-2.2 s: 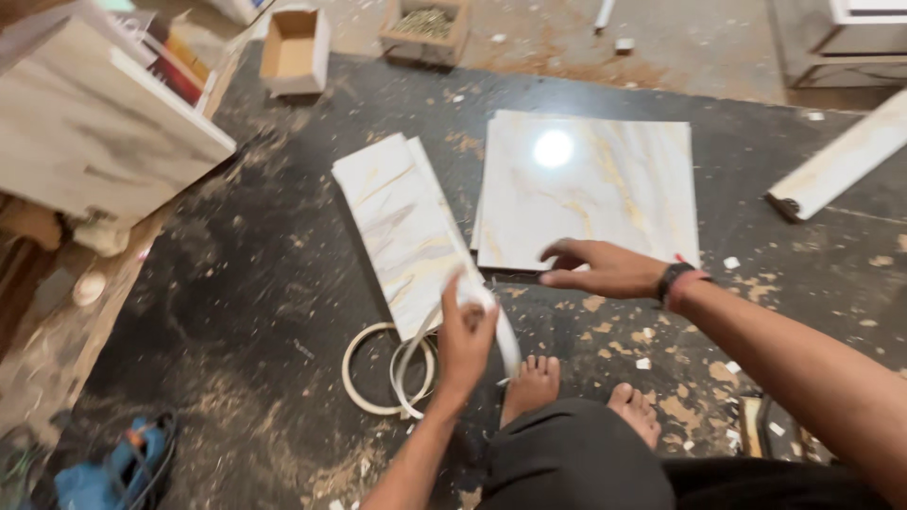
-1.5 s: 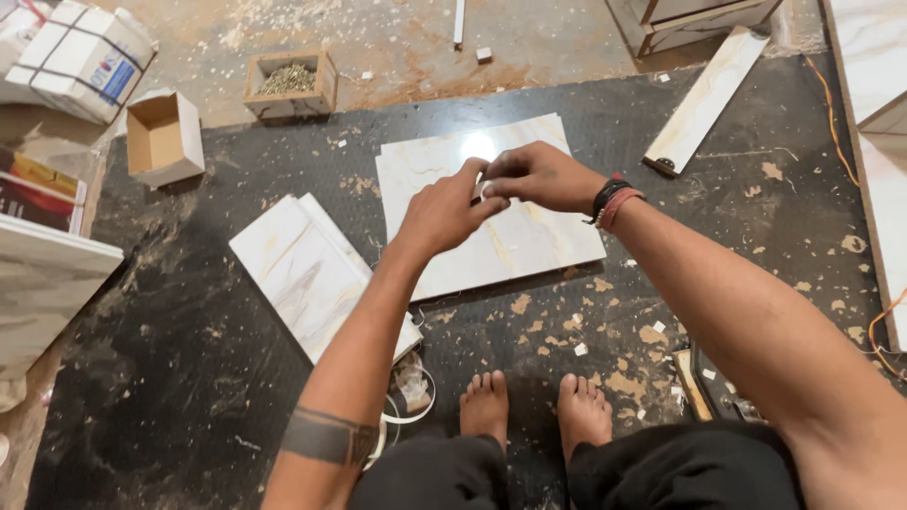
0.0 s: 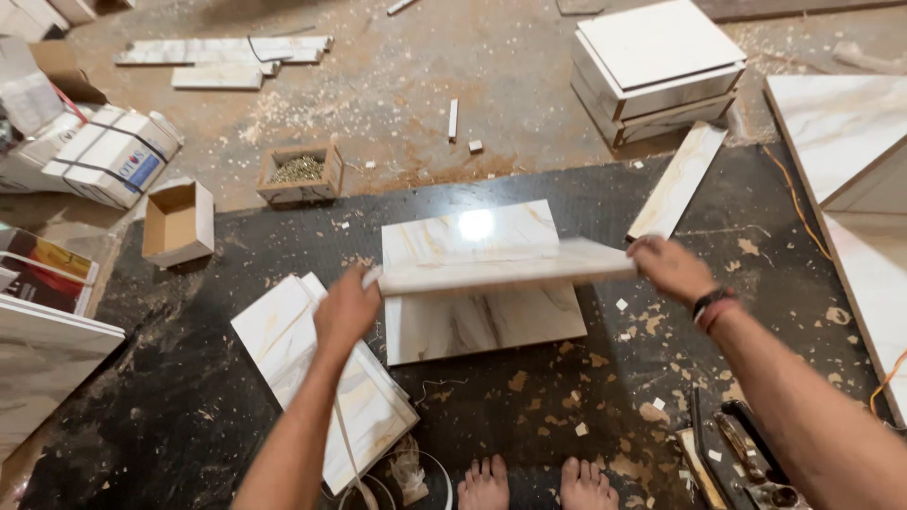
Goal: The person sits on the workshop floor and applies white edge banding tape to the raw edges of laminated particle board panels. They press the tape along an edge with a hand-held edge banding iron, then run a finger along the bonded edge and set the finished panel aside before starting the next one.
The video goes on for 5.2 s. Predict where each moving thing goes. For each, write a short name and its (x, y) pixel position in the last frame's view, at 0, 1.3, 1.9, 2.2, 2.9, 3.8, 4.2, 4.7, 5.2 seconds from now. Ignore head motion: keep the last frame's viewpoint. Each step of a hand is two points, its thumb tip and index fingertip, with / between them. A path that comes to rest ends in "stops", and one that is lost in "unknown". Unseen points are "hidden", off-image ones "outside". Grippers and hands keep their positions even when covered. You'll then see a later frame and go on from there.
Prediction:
white edge banding tape: (347, 442) (367, 224) (366, 223) (366, 221) (367, 222) (364, 224) (365, 223) (365, 222) (370, 227)
left hand: (372, 283)/(364, 277) (357, 237)/(352, 225) (358, 235)/(353, 223) (357, 234)/(351, 223) (358, 234)/(352, 222) (356, 236)/(349, 223) (357, 236)/(350, 222) stops
right hand: (635, 252)/(632, 251) (629, 197)/(636, 218) (628, 196)/(638, 210) (629, 195)/(636, 208) (629, 195)/(643, 204) (593, 215)/(606, 180) (594, 223)/(598, 185) (593, 224)/(593, 188) (601, 229)/(606, 185)

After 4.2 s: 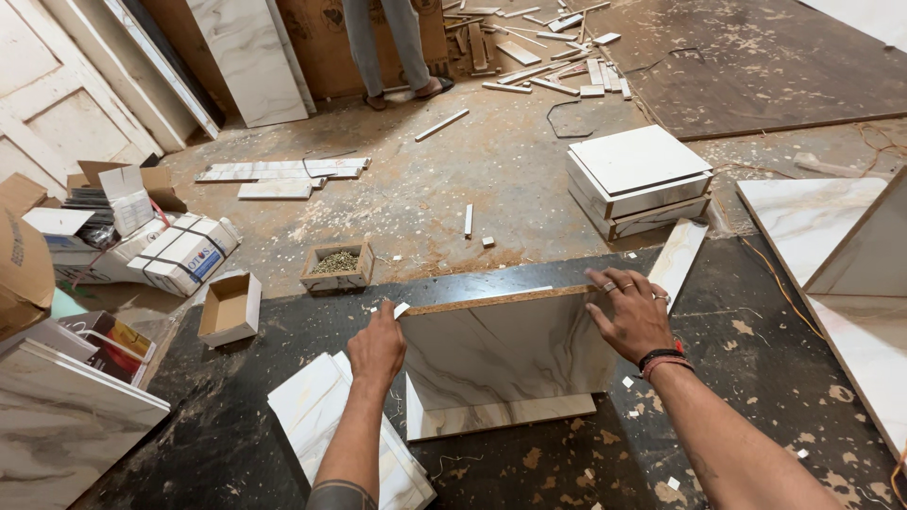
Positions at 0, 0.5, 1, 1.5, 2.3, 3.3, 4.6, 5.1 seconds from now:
white edge banding tape: (401, 309) (402, 309) (406, 313) (404, 312) (401, 311) (402, 308) (393, 306) (410, 448)
left hand: (395, 320)/(389, 309) (395, 319)/(390, 308) (398, 324)/(393, 312) (399, 323)/(392, 312) (394, 322)/(390, 308) (396, 319)/(391, 309) (389, 312)/(376, 295) (378, 305)/(383, 313)
right hand: (590, 308)/(590, 277) (589, 309)/(586, 279) (597, 313)/(597, 277) (597, 313)/(594, 284) (635, 283)/(684, 258) (633, 309)/(632, 299) stops

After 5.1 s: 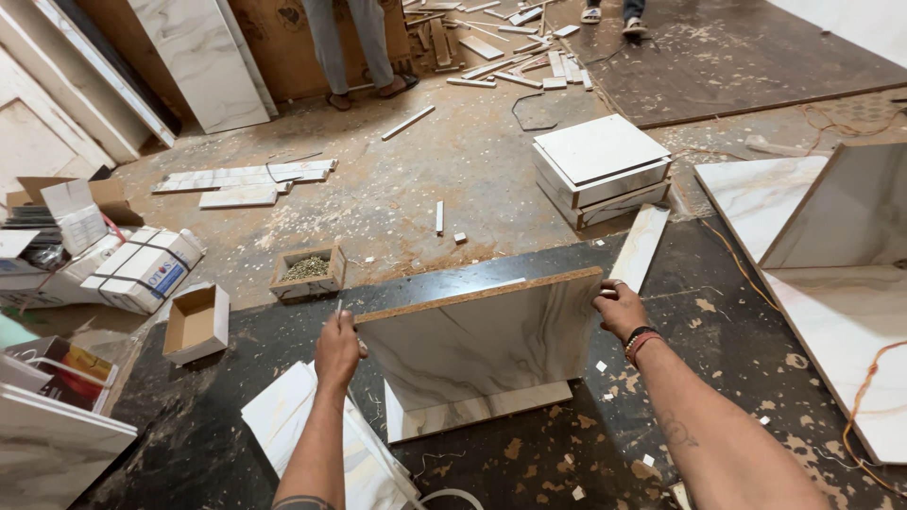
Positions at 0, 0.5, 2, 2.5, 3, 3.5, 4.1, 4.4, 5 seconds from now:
white edge banding tape: (385, 453) (356, 313) (361, 314) (361, 315) outside outside outside outside outside
left hand: (344, 312)/(351, 319) (357, 316)/(354, 314) (362, 325)/(353, 325) (359, 324)/(353, 324) (357, 334)/(347, 334) stops
right hand: (596, 298)/(600, 283) (595, 298)/(598, 291) (593, 297)/(597, 286) (585, 291)/(598, 270) (586, 305)/(597, 283) (594, 305)/(622, 271) (591, 310)/(598, 291) (592, 311)/(602, 285) (595, 311)/(594, 293)

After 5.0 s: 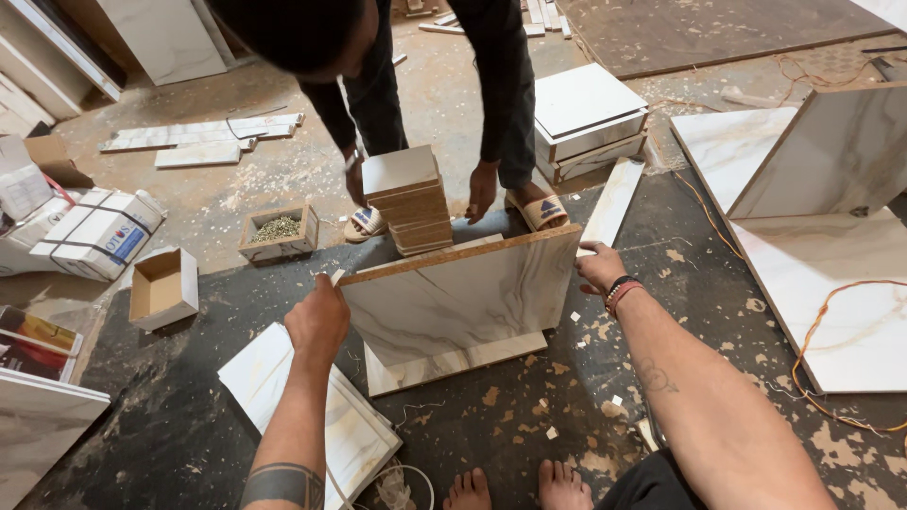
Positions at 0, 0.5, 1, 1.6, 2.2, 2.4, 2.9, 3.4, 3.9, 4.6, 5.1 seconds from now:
large marble-patterned laminated panel: (461, 300) (463, 298) (462, 299) (472, 295) (457, 291) (456, 293) (453, 296) (481, 268) (547, 318) (541, 332) (518, 329)
white edge banding tape: (340, 489) (341, 492) (349, 502) (353, 477) (393, 493) (392, 490) (415, 455) (412, 462) (426, 428) (397, 452) (379, 422)
left hand: (335, 288)/(324, 288) (335, 289)/(324, 289) (334, 289)/(325, 290) (403, 208)/(376, 215) (474, 451)/(465, 467) (487, 439)/(471, 436) (515, 361)/(477, 343) (484, 349)/(453, 350) (471, 273)/(445, 269) (449, 291)/(441, 278) (423, 296)/(417, 283)
right hand: (570, 260)/(570, 243) (571, 257)/(573, 240) (575, 254)/(582, 233) (563, 257)/(570, 240) (550, 266)/(561, 251) (550, 268)/(560, 252) (555, 270)/(561, 253) (488, 222)/(492, 202) (473, 290)/(474, 279) (456, 299)/(454, 278) (541, 272)/(542, 264)

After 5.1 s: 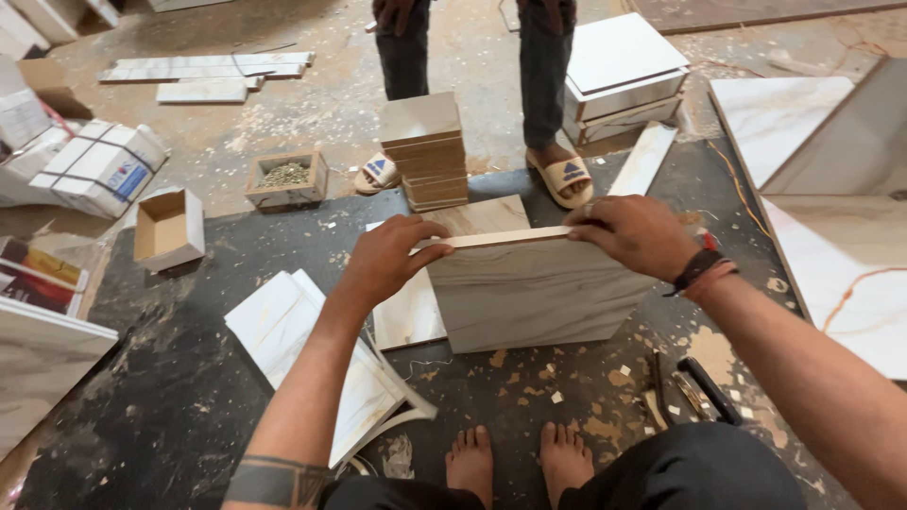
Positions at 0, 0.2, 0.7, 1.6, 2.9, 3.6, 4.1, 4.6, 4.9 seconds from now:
large marble-patterned laminated panel: (546, 290) (540, 287) (549, 285) (554, 280) (561, 277) (542, 279) (532, 288) stops
white edge banding tape: (397, 375) (412, 376) (390, 353) (416, 332) (411, 273) (400, 281) (399, 284) (403, 275) (404, 270)
metal iron with black handle: (689, 394) (689, 394) (689, 394) (689, 394) (683, 408) (771, 251) (702, 212) (681, 207) (658, 212)
left hand: (448, 249)/(442, 236) (448, 252)/(440, 241) (429, 259)/(430, 247) (488, 240)/(479, 213) (631, 229)/(631, 224) (623, 226)/(621, 218) (617, 224)/(618, 216) (595, 225)/(584, 219) (587, 227)/(579, 221)
right hand: (574, 233)/(574, 224) (643, 229)/(642, 217) (688, 230)/(685, 214) (694, 231)/(686, 215) (680, 369)/(690, 372) (803, 191)/(797, 199) (685, 150)/(695, 155) (664, 146)/(691, 155) (636, 144)/(660, 148)

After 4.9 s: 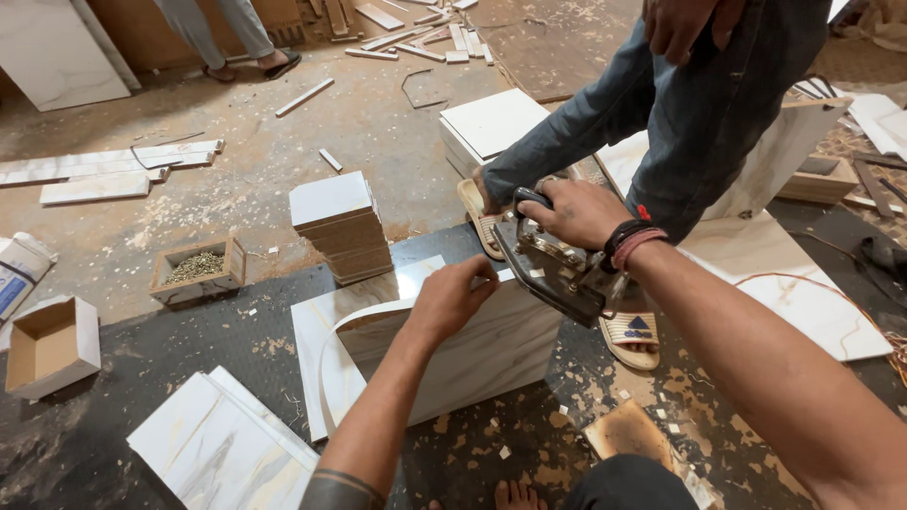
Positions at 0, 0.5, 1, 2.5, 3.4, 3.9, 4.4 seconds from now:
large marble-patterned laminated panel: (461, 347) (465, 345) (463, 353) (457, 357) (467, 361) stops
white edge banding tape: (323, 354) (323, 364) (324, 357) (332, 452) (320, 430) (301, 443) (345, 446)
metal iron with black handle: (553, 262) (600, 244) (543, 262) (522, 272) (376, 317) stops
left hand: (497, 284)/(490, 279) (491, 284)/(482, 279) (459, 299)/(454, 290) (394, 320)/(389, 317) (327, 317)/(329, 330) (339, 321)/(332, 335) (346, 330)/(340, 333)
right hand: (524, 205)/(546, 205) (577, 186)/(600, 188) (508, 206)/(532, 202) (488, 215)/(509, 212) (336, 255)/(368, 249) stops

